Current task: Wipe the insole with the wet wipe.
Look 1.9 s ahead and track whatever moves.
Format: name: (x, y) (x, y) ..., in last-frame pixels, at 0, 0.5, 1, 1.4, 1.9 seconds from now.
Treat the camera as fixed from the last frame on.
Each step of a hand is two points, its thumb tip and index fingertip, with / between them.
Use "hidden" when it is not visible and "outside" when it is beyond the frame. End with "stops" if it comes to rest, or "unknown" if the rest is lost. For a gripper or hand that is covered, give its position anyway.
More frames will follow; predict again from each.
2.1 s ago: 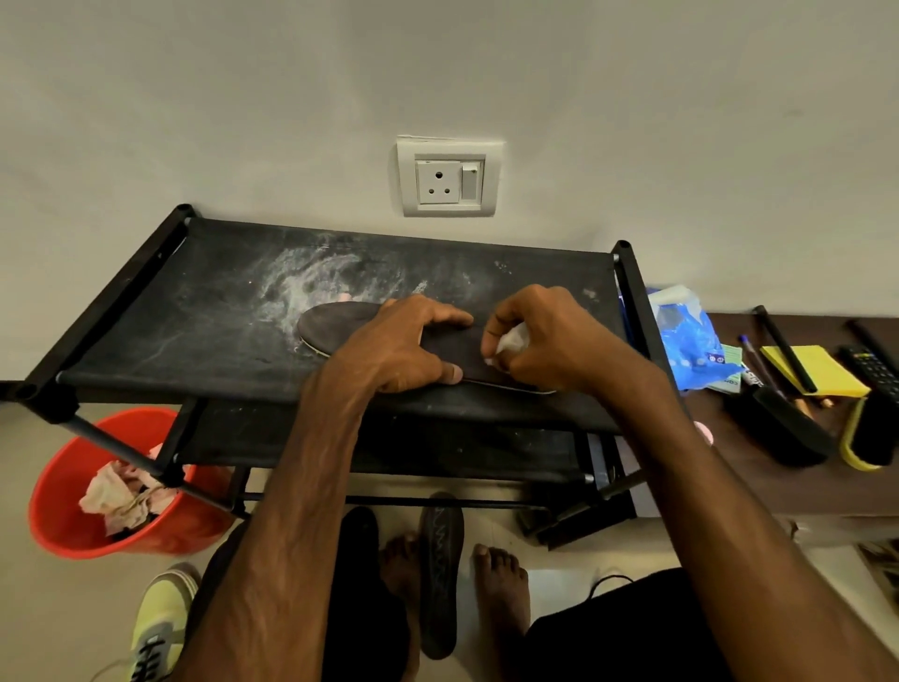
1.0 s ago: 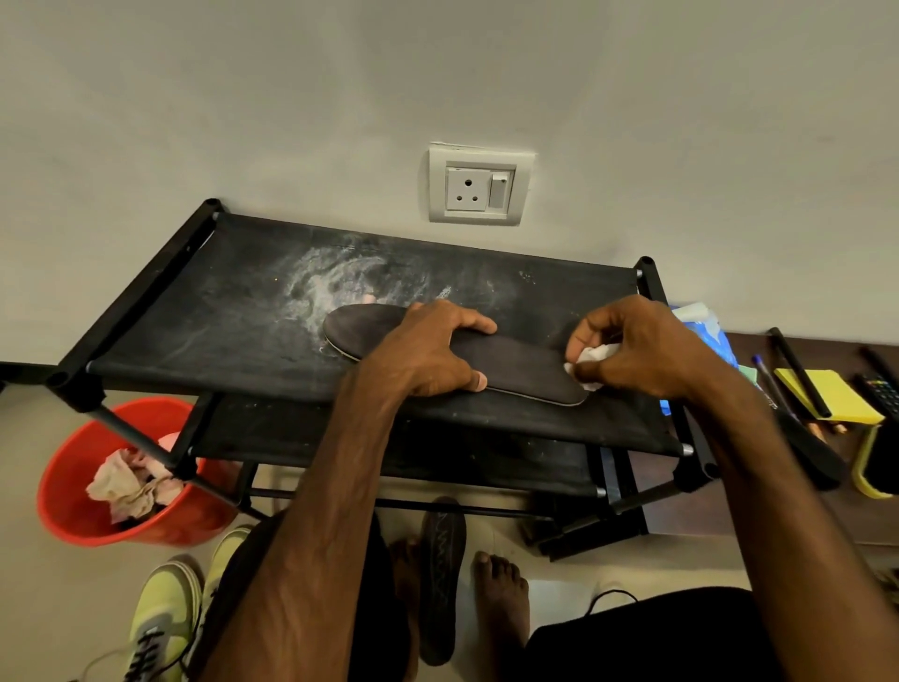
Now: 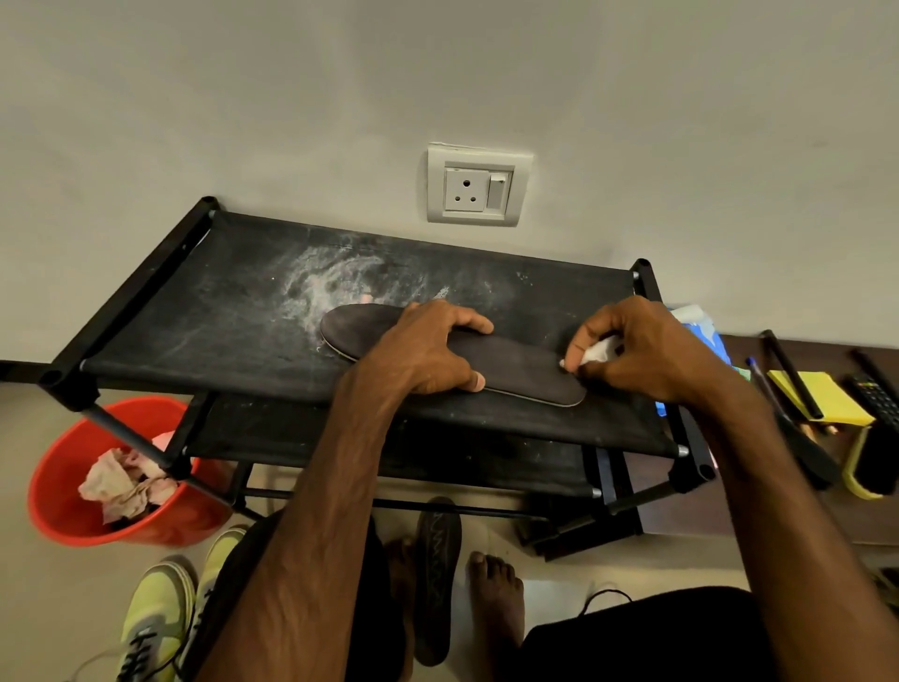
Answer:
crumpled white wet wipe: (597, 354) (596, 365) (576, 347) (582, 359) (589, 351)
right hand: (585, 369)/(571, 369) (579, 376)/(579, 366) (554, 348)/(538, 345) (554, 373)/(554, 342) (575, 360)/(573, 357)

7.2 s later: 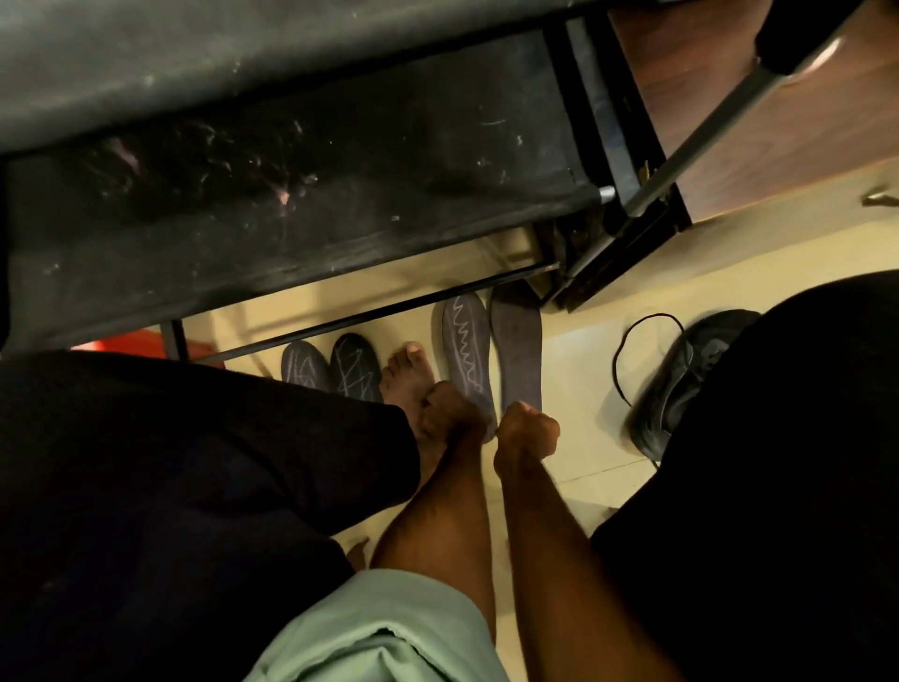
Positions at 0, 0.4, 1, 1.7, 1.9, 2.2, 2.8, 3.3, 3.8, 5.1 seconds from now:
dark insole with white zigzag marks: hidden hidden (425, 392) hidden hidden outside outside outside outside outside
crumpled white wet wipe: hidden hidden (492, 405) hidden hidden hidden outside outside outside outside

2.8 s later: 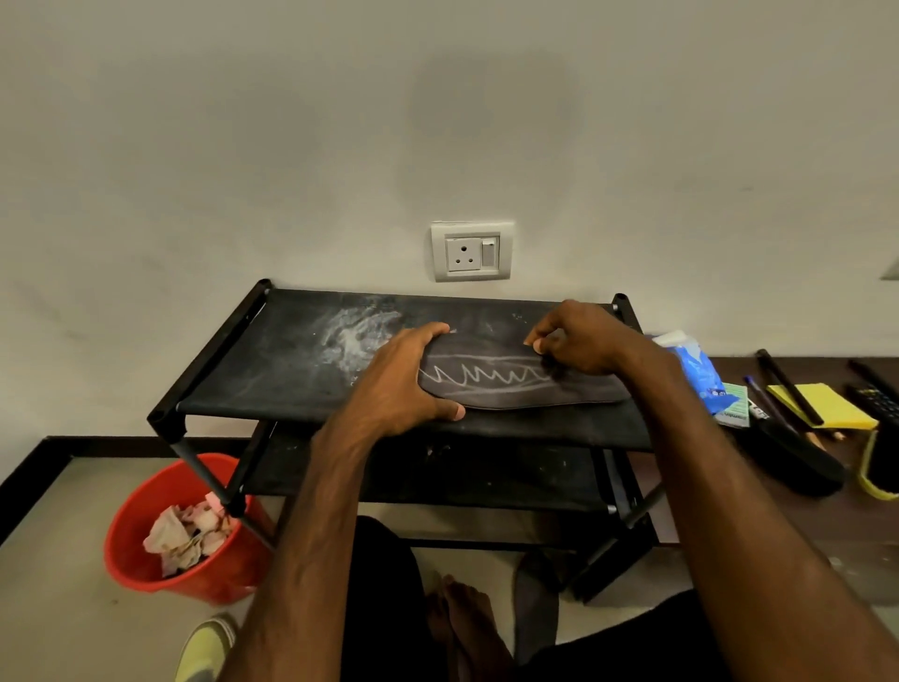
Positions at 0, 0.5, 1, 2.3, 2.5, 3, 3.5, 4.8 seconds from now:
crumpled white wet wipe: (551, 337) (512, 346) (447, 356) (430, 372) (441, 377) (437, 367) (450, 382) (445, 369)
left hand: (465, 412)/(447, 321) (470, 418)/(438, 333) (450, 405)/(416, 336) (450, 407)/(410, 340) (450, 409)/(412, 341) (450, 409)/(416, 346) (452, 410)/(413, 344) (437, 405)/(427, 363)
right hand: (540, 340)/(529, 345) (511, 353)/(508, 310) (442, 354)/(431, 343) (422, 375)/(405, 373) (432, 388)/(411, 386) (428, 379)/(409, 366) (439, 401)/(412, 389) (429, 374)/(426, 367)

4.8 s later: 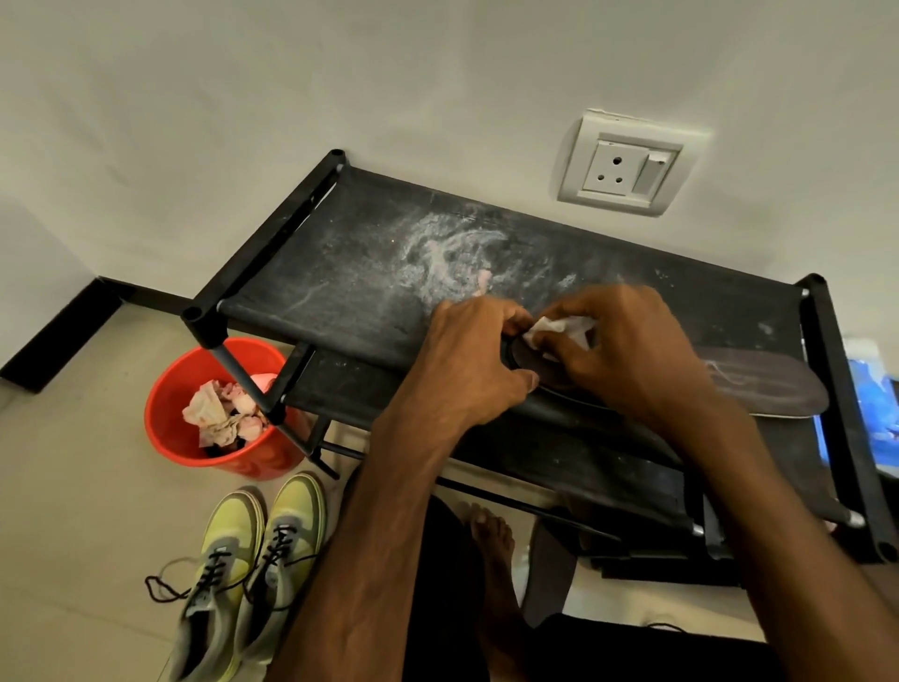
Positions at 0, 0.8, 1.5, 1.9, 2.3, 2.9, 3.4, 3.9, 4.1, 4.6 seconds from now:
dark insole with white zigzag marks: (681, 380) (674, 379) (664, 374) (673, 376) (669, 375) (671, 376) (681, 375) stops
crumpled white wet wipe: (559, 332) (542, 331) (578, 304) (560, 330) (583, 373) (577, 360) (552, 325) (576, 366) (555, 331) (543, 338)
right hand: (538, 335)/(532, 323) (535, 333)/(528, 330) (558, 305)/(551, 296) (545, 334)/(534, 325) (564, 387)/(544, 373) (565, 370)/(535, 357) (551, 330)/(534, 322) (556, 375)/(543, 358) (547, 330)/(533, 323) (531, 340)/(514, 331)

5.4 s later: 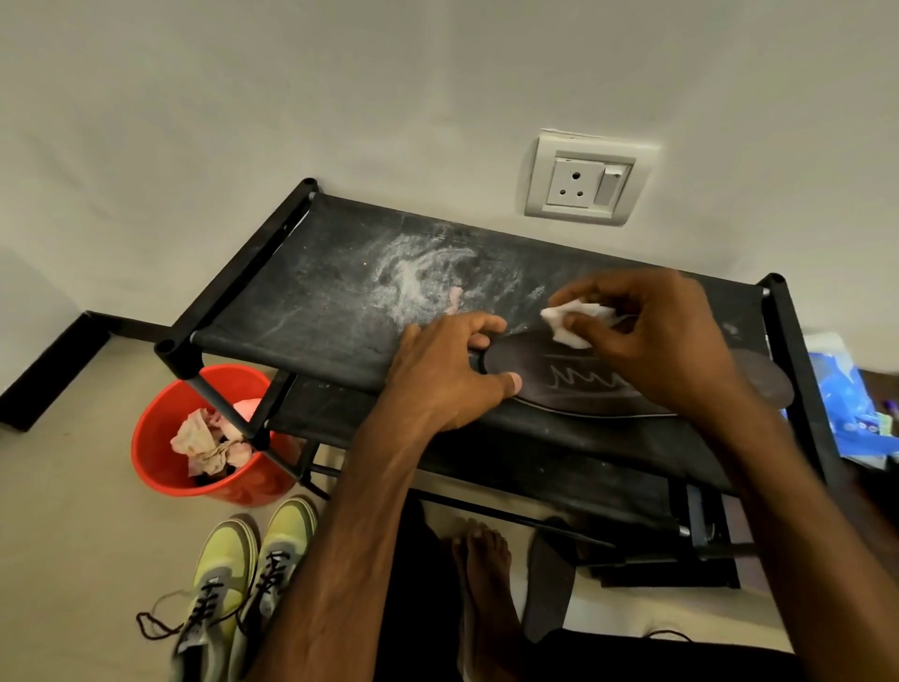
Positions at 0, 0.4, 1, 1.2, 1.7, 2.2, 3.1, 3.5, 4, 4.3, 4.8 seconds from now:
crumpled white wet wipe: (576, 321) (532, 352) (561, 395) (544, 363) (564, 386) (544, 336) (548, 336) (576, 384) (571, 377) (580, 354) (563, 391)
right hand: (568, 316)/(554, 296) (539, 361)/(507, 337) (550, 402)/(529, 389) (537, 362)/(523, 349) (560, 395)/(537, 385) (549, 339)/(533, 328) (543, 343)/(533, 331) (563, 391)/(552, 380) (559, 387)/(547, 376) (566, 357)/(557, 344) (549, 399)/(542, 390)

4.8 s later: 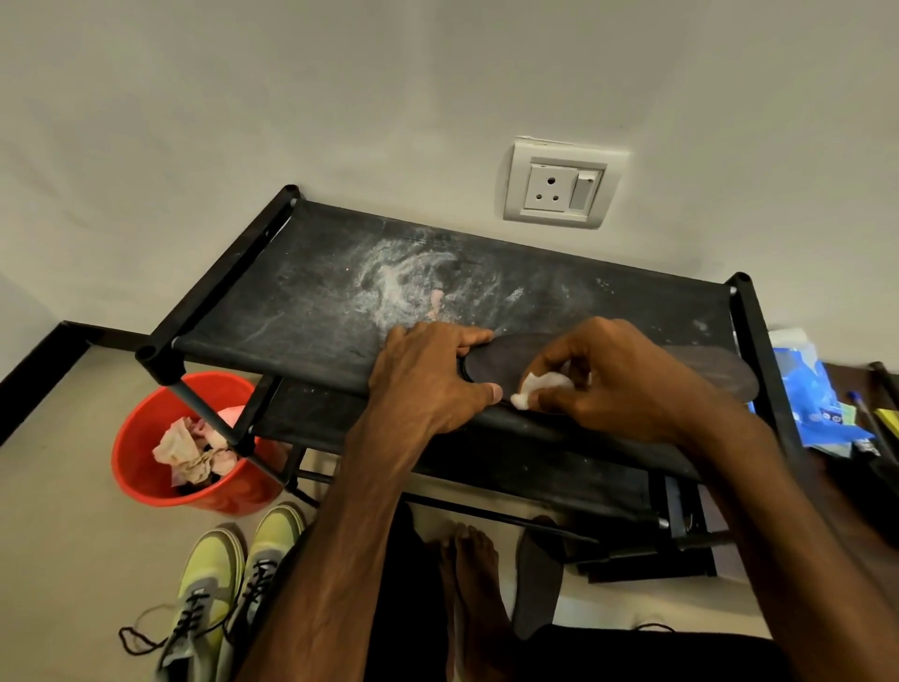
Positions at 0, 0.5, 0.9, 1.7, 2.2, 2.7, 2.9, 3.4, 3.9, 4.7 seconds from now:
dark insole with white zigzag marks: (610, 373) (620, 373) (619, 374) (605, 376) (592, 372) (588, 369) stops
crumpled white wet wipe: (541, 388) (503, 357) (494, 349) (587, 303) (558, 329) (526, 338) (539, 376) (530, 326) (544, 357) (535, 324)
left hand: (503, 387)/(489, 322) (504, 389)/(496, 332) (507, 388)/(496, 336) (512, 386)/(488, 320) (546, 400)/(516, 312) (522, 394)/(500, 326) stops
right hand: (527, 397)/(521, 388) (490, 362)/(493, 353) (480, 355)/(486, 347) (576, 305)/(575, 294) (543, 333)/(539, 323) (518, 341)/(505, 343) (527, 386)/(513, 383) (520, 333)/(515, 324) (529, 364)/(526, 352) (522, 330)/(533, 327)

